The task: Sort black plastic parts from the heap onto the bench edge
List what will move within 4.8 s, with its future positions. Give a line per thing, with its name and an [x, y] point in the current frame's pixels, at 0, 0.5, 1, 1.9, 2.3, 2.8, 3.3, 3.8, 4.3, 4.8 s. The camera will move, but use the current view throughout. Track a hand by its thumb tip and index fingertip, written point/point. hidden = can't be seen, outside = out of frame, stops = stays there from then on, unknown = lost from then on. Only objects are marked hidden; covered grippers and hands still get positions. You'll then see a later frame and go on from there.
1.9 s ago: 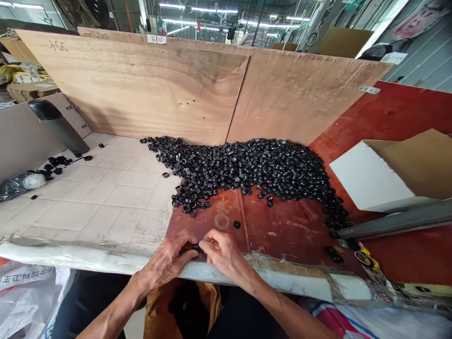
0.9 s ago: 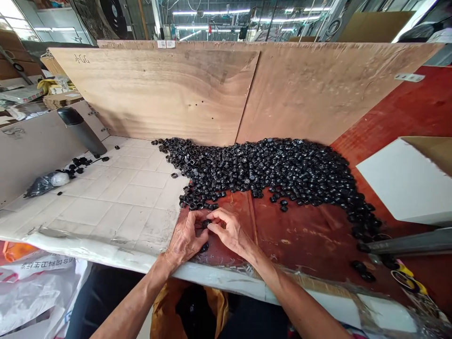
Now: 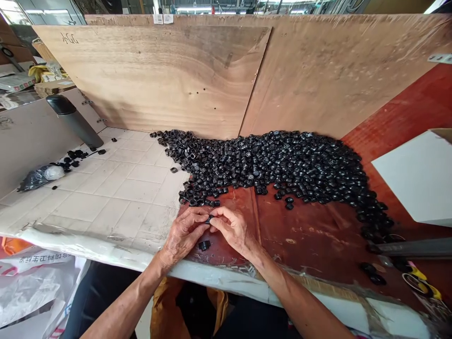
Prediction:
right hand: [211, 220]/[210, 220] [213, 219]/[211, 212] [214, 218]/[214, 222] [214, 218]/[211, 219] [216, 219]/[214, 217] [214, 217]/[212, 211] [217, 217]/[220, 230] [215, 219]/[217, 225] [215, 220]/[214, 222] [212, 221]/[214, 226]

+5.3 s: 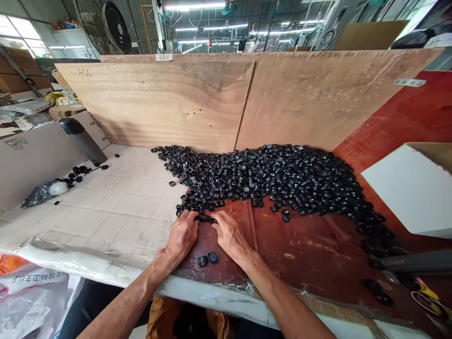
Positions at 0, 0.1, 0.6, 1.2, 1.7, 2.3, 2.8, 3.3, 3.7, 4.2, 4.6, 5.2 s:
black plastic part: [210, 219] [211, 221] [211, 225] [209, 225] [205, 230] [207, 230] [206, 231] [206, 233] [205, 230] [205, 230] [207, 231] [229, 270]
left hand: [195, 220]/[200, 216] [196, 222]/[202, 219] [190, 229]/[192, 227] [198, 234]/[203, 227] [203, 236]/[203, 228] [205, 237]/[206, 229] [205, 236]/[206, 229] [206, 236]/[207, 230] [204, 234]/[204, 228] [205, 235]/[205, 229] [206, 236]/[209, 229] [176, 239]/[181, 233]
right hand: [217, 224]/[207, 217] [217, 224]/[209, 218] [214, 226]/[212, 225] [210, 228]/[207, 221] [208, 231]/[207, 229] [209, 231]/[210, 235] [210, 231]/[209, 232] [210, 228]/[210, 236] [207, 234]/[210, 238] [209, 231]/[209, 233] [210, 233]/[211, 235] [214, 251]/[223, 255]

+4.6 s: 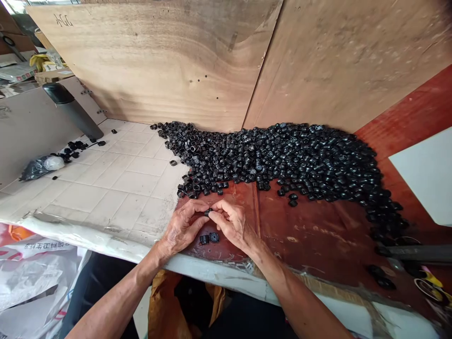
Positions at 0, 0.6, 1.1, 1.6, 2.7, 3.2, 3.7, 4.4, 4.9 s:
black plastic part: [208, 212] [229, 250] stops
black plastic part: hidden [192, 233] [200, 216] [210, 201] [195, 200] stops
left hand: [206, 217]/[209, 210] [175, 218]/[181, 213] [190, 201]/[194, 193] [187, 204]/[191, 200] [197, 206]/[196, 199] [196, 207]/[195, 200] stops
right hand: [211, 214]/[212, 216] [214, 231]/[223, 236] [201, 221]/[200, 220] [211, 204]/[208, 199] [201, 203]/[199, 197] [201, 203]/[197, 202] [202, 203]/[199, 202] [200, 201]/[197, 195] [201, 199]/[207, 213]

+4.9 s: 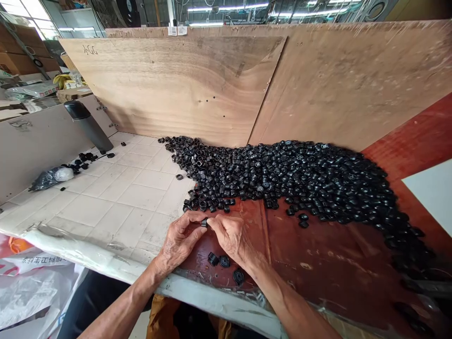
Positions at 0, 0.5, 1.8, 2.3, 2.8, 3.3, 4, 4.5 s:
black plastic part: [204, 223] [203, 220] [205, 223] [204, 224] [231, 282] stops
left hand: [203, 228]/[205, 220] [202, 226]/[203, 218] [204, 228]/[205, 219] [205, 229]/[204, 222] [205, 232]/[194, 237] [200, 228]/[204, 222] stops
right hand: [210, 218]/[216, 233] [209, 221]/[215, 233] [210, 218]/[211, 230] [209, 227]/[207, 226] [224, 216]/[227, 216] [221, 217]/[220, 214] [212, 225]/[207, 223] [209, 224]/[208, 223]

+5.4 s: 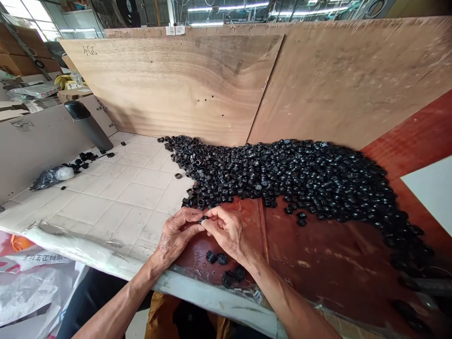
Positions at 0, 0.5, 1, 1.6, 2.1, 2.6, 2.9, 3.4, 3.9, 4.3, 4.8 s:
black plastic part: [203, 219] [202, 220] [204, 222] [200, 218] [201, 219] [205, 226] [210, 239] [212, 236] stops
black plastic part: hidden hidden hidden hidden hidden hidden hidden [201, 203] [202, 209] [207, 209] [207, 209]
left hand: [203, 226]/[202, 219] [202, 225]/[200, 220] [205, 227]/[203, 221] [201, 224]/[199, 218] [201, 224]/[200, 220] [204, 230]/[208, 226] [209, 243]/[207, 244] [199, 206]/[200, 200] [205, 210]/[203, 206] [201, 208]/[201, 203] [208, 216]/[206, 209]
right hand: [204, 221]/[204, 221] [210, 223]/[205, 219] [207, 218]/[204, 214] [206, 222]/[206, 224] [205, 223]/[206, 224] [205, 221]/[207, 227] [207, 221]/[213, 232] [211, 216]/[206, 211] [219, 215]/[213, 213] [211, 216]/[205, 210] [209, 212]/[207, 211]

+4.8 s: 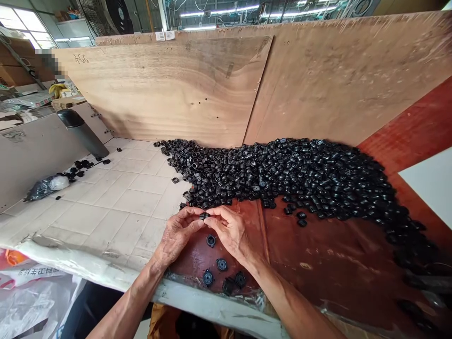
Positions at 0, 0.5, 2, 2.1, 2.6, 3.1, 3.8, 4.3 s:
black plastic part: [203, 216] [206, 216] [204, 217] [203, 217] [204, 225] [196, 281] stops
black plastic cap: hidden hidden hidden hidden hidden [183, 213] [194, 222] [195, 221]
black plastic cap: hidden hidden hidden hidden hidden [227, 212] [211, 221] [204, 221]
left hand: [205, 222]/[203, 214] [206, 221]/[203, 215] [206, 221]/[203, 215] [205, 221]/[202, 215] [202, 228]/[205, 223] [186, 219]/[181, 212] [196, 227]/[200, 220] [198, 225]/[199, 217]
right hand: [207, 217]/[205, 216] [208, 218]/[204, 214] [209, 221]/[211, 226] [210, 221]/[210, 225] [204, 223]/[207, 228] [225, 216]/[224, 212] [210, 225]/[208, 223] [207, 224]/[203, 218]

